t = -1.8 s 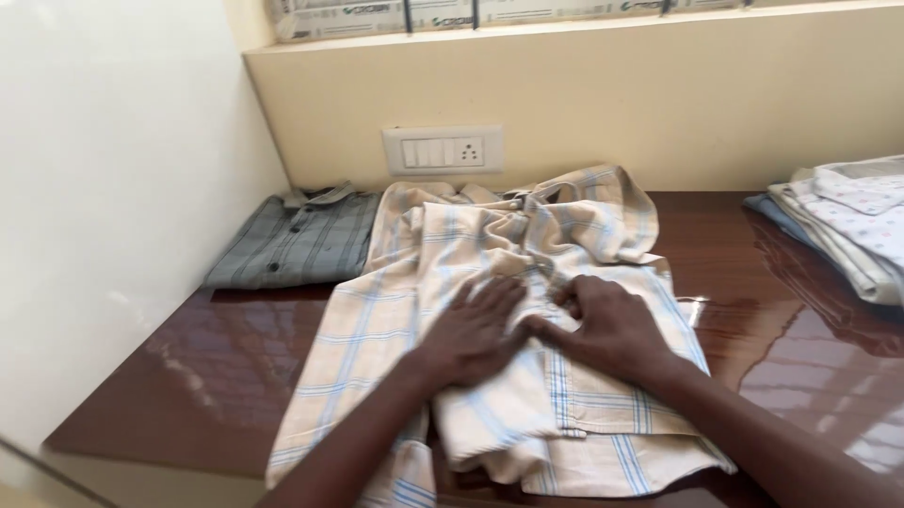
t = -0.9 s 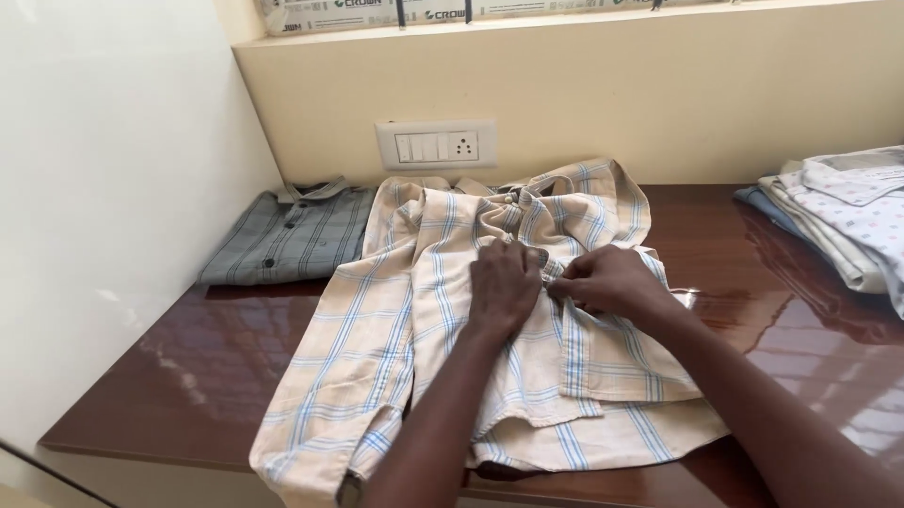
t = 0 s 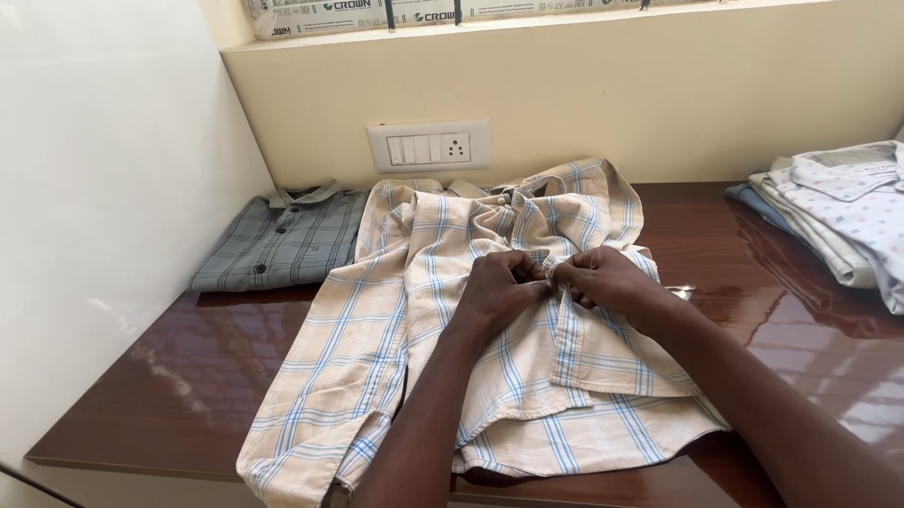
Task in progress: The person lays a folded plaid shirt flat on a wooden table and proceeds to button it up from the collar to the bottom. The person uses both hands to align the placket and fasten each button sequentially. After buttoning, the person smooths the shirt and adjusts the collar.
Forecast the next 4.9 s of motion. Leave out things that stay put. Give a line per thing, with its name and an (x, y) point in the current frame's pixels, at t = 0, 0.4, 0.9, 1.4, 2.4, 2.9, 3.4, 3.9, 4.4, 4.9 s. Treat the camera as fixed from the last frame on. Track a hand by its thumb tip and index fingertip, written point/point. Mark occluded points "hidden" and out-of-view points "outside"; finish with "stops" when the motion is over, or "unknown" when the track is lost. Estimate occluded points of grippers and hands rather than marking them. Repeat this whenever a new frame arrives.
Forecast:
beige and blue plaid shirt: (523, 325) (522, 324) (522, 324) (520, 325) (522, 325) (516, 317) (513, 331) (519, 316) (521, 309) (523, 296)
left hand: (547, 290)/(539, 281) (545, 293)/(543, 281) (548, 295)/(542, 285) (541, 298)/(539, 286) (546, 301)/(539, 287) (574, 393)/(554, 340) (482, 215)/(480, 192) (485, 202)/(491, 188) (499, 190)/(492, 180) (498, 189)/(493, 195)
right hand: (555, 270)/(556, 289) (553, 279)/(554, 282) (548, 284)/(550, 272) (545, 290)/(552, 283) (561, 265)/(556, 271) (590, 373)/(591, 371) (506, 211)/(519, 197) (519, 210)/(522, 212) (513, 191)/(520, 190) (503, 186)/(514, 178)

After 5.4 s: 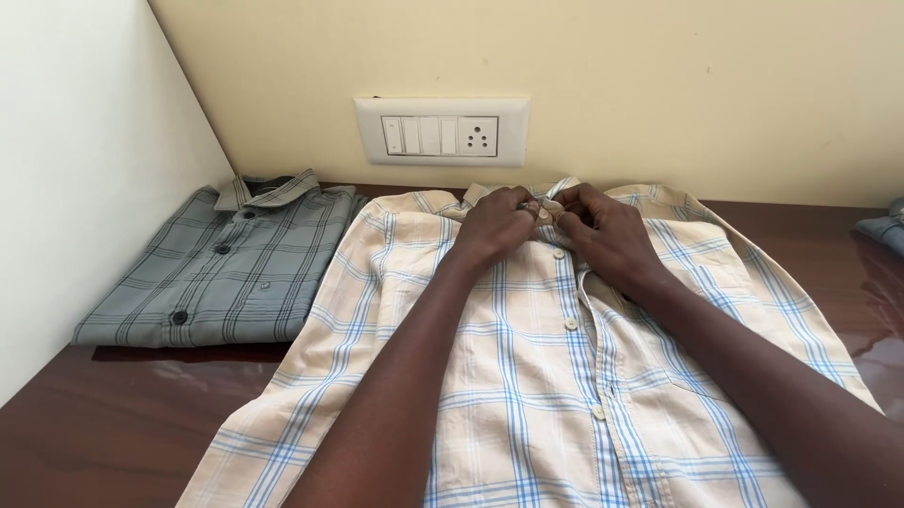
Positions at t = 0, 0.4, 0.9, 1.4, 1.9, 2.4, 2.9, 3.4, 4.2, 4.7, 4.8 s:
left hand: (531, 207)/(529, 208) (534, 216)/(529, 212) (529, 201)/(531, 218) (542, 195)/(522, 193) (544, 226)/(538, 209) (530, 236)/(534, 206) (538, 233)/(536, 210) (539, 221)/(538, 196) (541, 208)/(534, 190) (539, 219)/(536, 191) (535, 224)/(537, 183)
right hand: (559, 216)/(560, 206) (553, 213)/(561, 209) (554, 216)/(555, 203) (564, 223)/(552, 213) (561, 224)/(551, 177) (555, 230)/(554, 214) (568, 217)/(562, 205) (557, 220)/(572, 196) (558, 221)/(576, 199) (546, 220)/(568, 197) (546, 224)/(564, 197)

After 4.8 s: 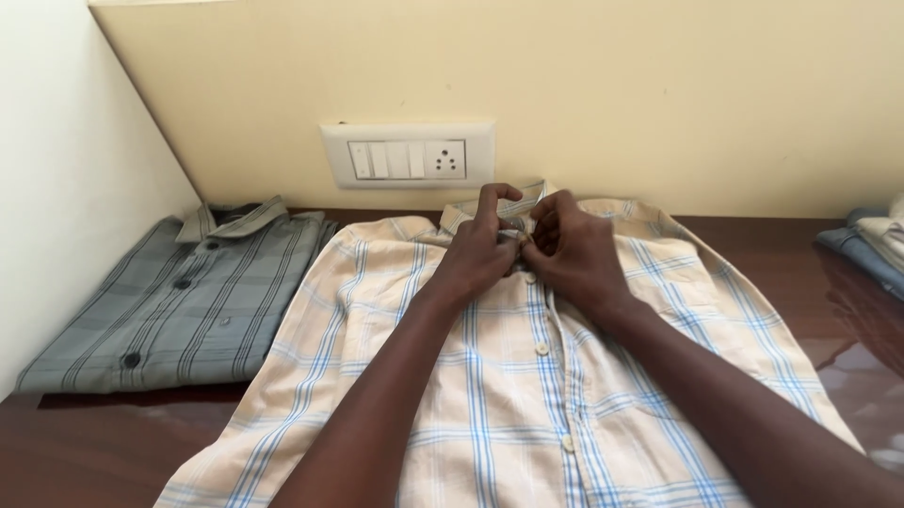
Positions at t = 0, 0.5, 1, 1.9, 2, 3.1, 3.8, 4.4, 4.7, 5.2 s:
beige and blue plaid shirt: (530, 381) (525, 380) (525, 381) (519, 381) (521, 381) (521, 381) (519, 380) (519, 383) (510, 376) (522, 392)
left hand: (511, 243)/(512, 201) (505, 260)/(536, 207) (519, 253)/(515, 233) (534, 219)/(518, 255) (535, 220)/(521, 259) (512, 221)/(501, 229) (514, 213)/(515, 224) (509, 263)/(493, 232) (507, 250)/(504, 233) (509, 245)/(508, 254)
right hand: (522, 243)/(538, 215) (521, 253)/(537, 245) (525, 256)/(539, 247) (533, 228)/(548, 218) (535, 226)/(553, 214) (521, 235)/(531, 219) (537, 227)/(530, 214) (510, 253)/(542, 260) (510, 245)/(541, 260) (546, 248)/(537, 257)

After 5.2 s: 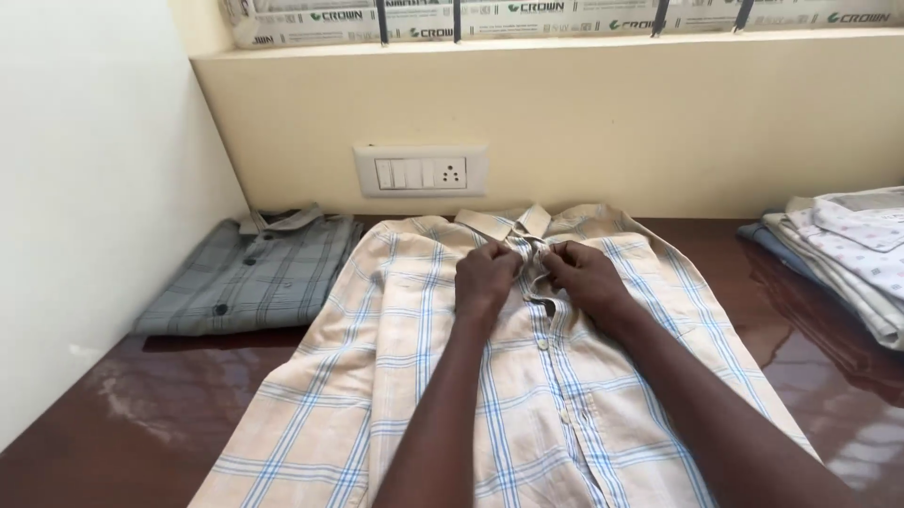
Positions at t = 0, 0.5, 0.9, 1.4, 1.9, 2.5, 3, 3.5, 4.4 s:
beige and blue plaid shirt: (528, 370) (527, 382) (525, 381) (525, 390) (526, 390) (523, 390) (520, 390) (519, 369) (521, 380)
left hand: (515, 251)/(514, 260) (521, 255)/(517, 260) (519, 253)/(517, 262) (530, 257)/(520, 264) (522, 257)/(518, 256) (518, 252)/(518, 253) (502, 268)/(502, 235) (517, 278)/(507, 273) (521, 282)/(521, 275)
right hand: (544, 252)/(538, 262) (533, 264)/(540, 254) (543, 259)/(532, 250) (534, 266)/(533, 252) (533, 268)/(534, 254) (528, 264)/(531, 256) (545, 251)/(551, 246) (546, 277)/(545, 279) (542, 266)/(540, 276)

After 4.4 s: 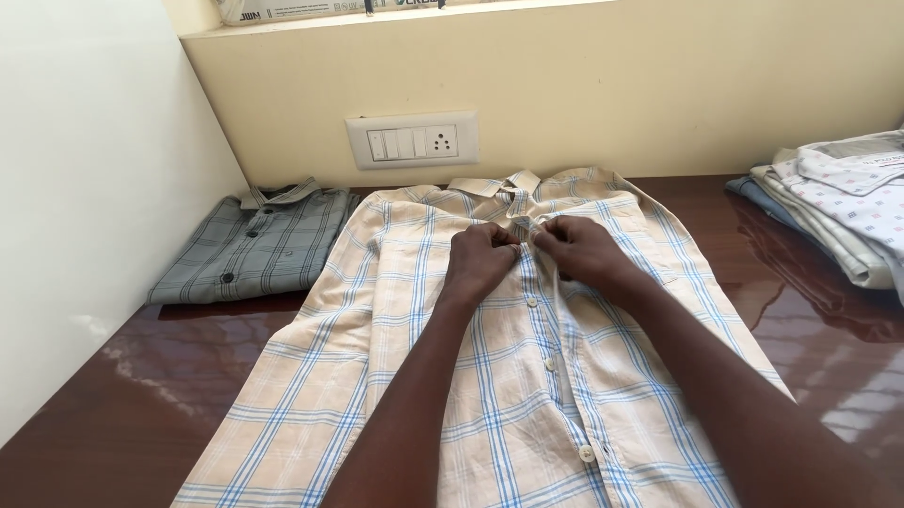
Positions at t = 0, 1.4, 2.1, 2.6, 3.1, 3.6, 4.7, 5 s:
left hand: (515, 250)/(515, 243) (518, 236)/(496, 225) (508, 247)/(484, 219) (515, 242)/(496, 217) (524, 293)/(516, 278) (528, 304)/(538, 288) (532, 274)/(525, 275) (530, 281)/(528, 279)
right hand: (536, 232)/(534, 243) (521, 256)/(523, 241) (519, 254)/(520, 241) (531, 242)/(526, 235) (527, 306)/(546, 294) (549, 287)/(556, 292) (547, 273)/(548, 278) (546, 283)/(540, 283)

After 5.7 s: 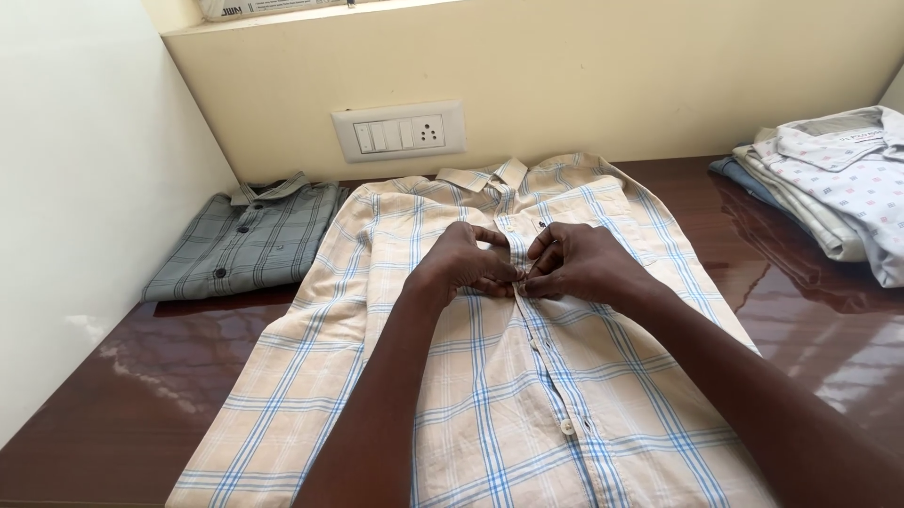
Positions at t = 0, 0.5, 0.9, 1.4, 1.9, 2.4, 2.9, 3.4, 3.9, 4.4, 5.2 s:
beige and blue plaid shirt: (503, 339) (504, 340) (507, 335) (514, 367) (492, 327) (487, 313) (487, 327) stops
left hand: (516, 276)/(506, 249) (517, 269)/(494, 235) (476, 249)/(445, 210) (437, 234)/(422, 210) (441, 204)/(435, 182) (492, 242)/(487, 232) (490, 248)/(482, 238) (498, 294)/(502, 279) (498, 288)/(500, 280) (498, 284)/(502, 275) (496, 282)/(490, 248)
right hand: (527, 292)/(534, 259) (531, 274)/(525, 262) (542, 242)/(551, 223) (535, 230)/(535, 207) (546, 199)/(552, 181) (509, 241)/(503, 234) (519, 242)/(523, 232) (508, 299)/(528, 285) (510, 301)/(538, 289) (523, 287)/(534, 279) (511, 282)/(518, 285)

